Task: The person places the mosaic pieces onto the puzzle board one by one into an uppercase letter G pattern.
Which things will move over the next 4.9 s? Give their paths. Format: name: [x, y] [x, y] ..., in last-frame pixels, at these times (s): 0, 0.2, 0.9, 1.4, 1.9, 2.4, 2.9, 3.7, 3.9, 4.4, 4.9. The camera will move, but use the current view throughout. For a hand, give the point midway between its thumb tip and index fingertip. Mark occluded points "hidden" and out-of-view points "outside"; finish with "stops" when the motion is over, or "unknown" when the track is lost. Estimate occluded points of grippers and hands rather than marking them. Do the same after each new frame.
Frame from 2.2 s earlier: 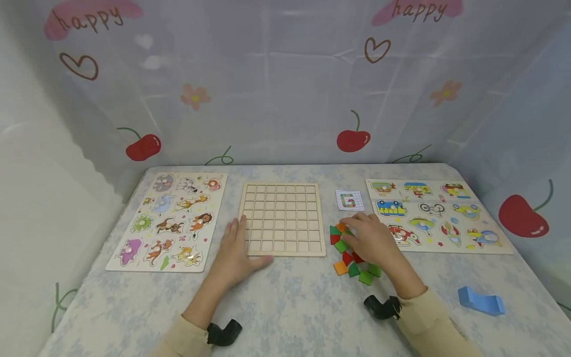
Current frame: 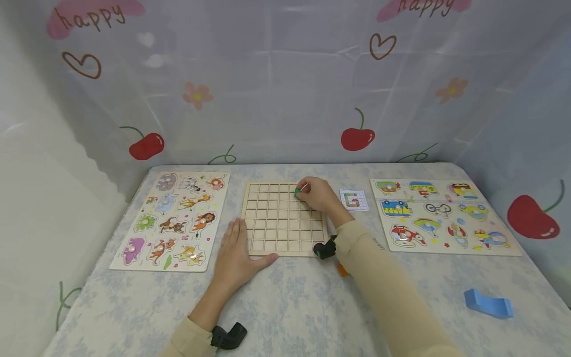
orange square tile: [345, 227] [345, 227] [345, 227] [345, 227] [345, 227] [344, 226] [345, 226] [303, 196] [292, 194] [285, 193] [283, 196]
right hand: [299, 192] [296, 192] [293, 196] [301, 197] [330, 207] [345, 228] [346, 227] [304, 198] [294, 194] [286, 193] [285, 196]

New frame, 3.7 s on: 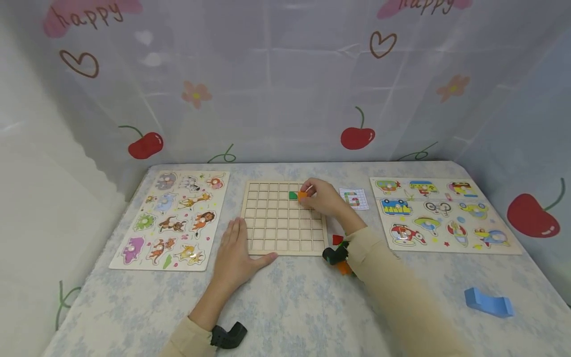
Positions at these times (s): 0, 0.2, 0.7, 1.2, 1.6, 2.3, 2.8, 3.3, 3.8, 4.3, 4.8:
orange square tile: [302, 195] [292, 193] [285, 192] stops
light green square tile: [351, 235] [351, 235] [351, 235] [351, 235] [351, 235] [351, 235] [351, 235] [350, 233] [330, 214] [295, 199] [279, 193]
right hand: [304, 197] [294, 194] [286, 192] [284, 195] [290, 195] [335, 220] [352, 234] [352, 234] [333, 216] [297, 198] [281, 193]

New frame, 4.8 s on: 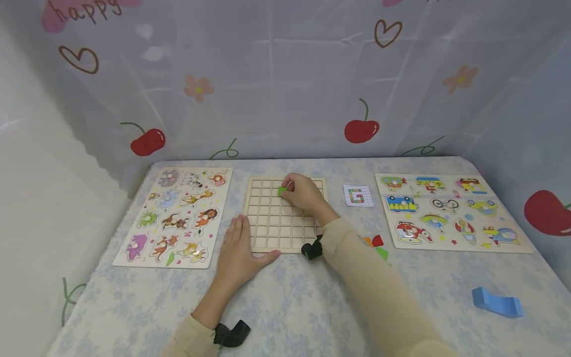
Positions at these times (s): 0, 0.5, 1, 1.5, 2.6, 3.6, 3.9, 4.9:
dark green quarter-circle tile: [361, 268] [361, 268] [361, 268] [361, 268] [361, 268] [360, 266] [360, 265] [331, 214]
right hand: [284, 191] [277, 190] [277, 193] [289, 192] [361, 258] [366, 268] [366, 268] [332, 216]

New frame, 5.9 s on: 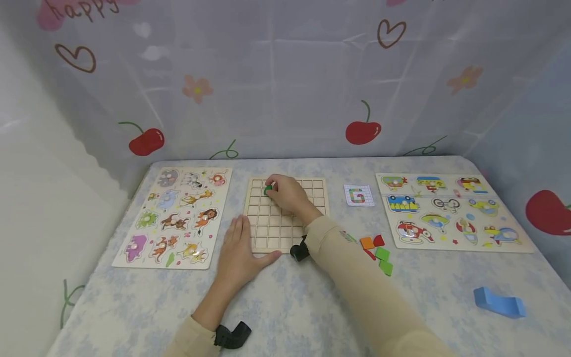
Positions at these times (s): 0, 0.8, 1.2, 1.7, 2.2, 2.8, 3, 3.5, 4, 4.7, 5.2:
light green square tile: [350, 238] [350, 238] [350, 238] [350, 238] [350, 238] [350, 238] [350, 238] [349, 238] [349, 238] [305, 204] [269, 199]
right hand: [268, 189] [268, 193] [267, 192] [271, 194] [305, 205] [363, 237] [360, 242] [350, 243] [350, 240] [307, 204] [272, 198]

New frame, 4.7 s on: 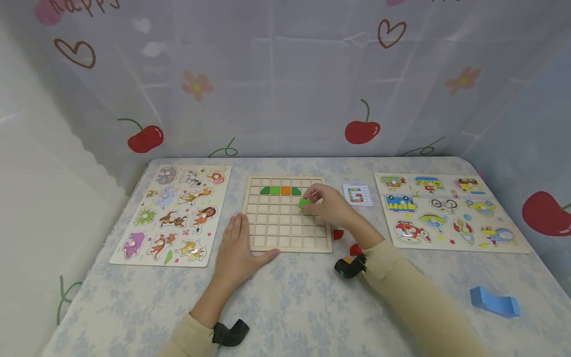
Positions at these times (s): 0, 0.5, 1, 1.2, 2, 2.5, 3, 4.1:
light green square tile: [304, 203] [268, 198] [264, 197] stops
orange square tile: [365, 242] [365, 242] [365, 242] [365, 242] [365, 242] [365, 242] [365, 240] [326, 215]
right hand: [306, 203] [271, 197] [265, 198] [265, 200] [294, 208] [343, 222] [365, 242] [326, 216]

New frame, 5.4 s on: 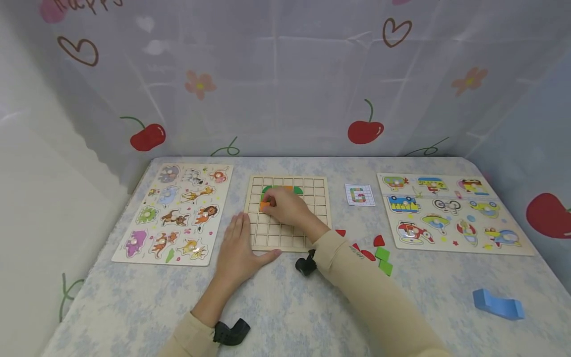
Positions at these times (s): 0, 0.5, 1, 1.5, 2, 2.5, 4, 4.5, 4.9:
light green square tile: [382, 254] [382, 254] [382, 254] [382, 254] [382, 254] [383, 254] [309, 215] [273, 215] [263, 216]
right hand: [265, 207] [267, 210] [294, 210] [337, 218] [374, 245] [384, 258] [312, 214] [276, 215] [266, 215]

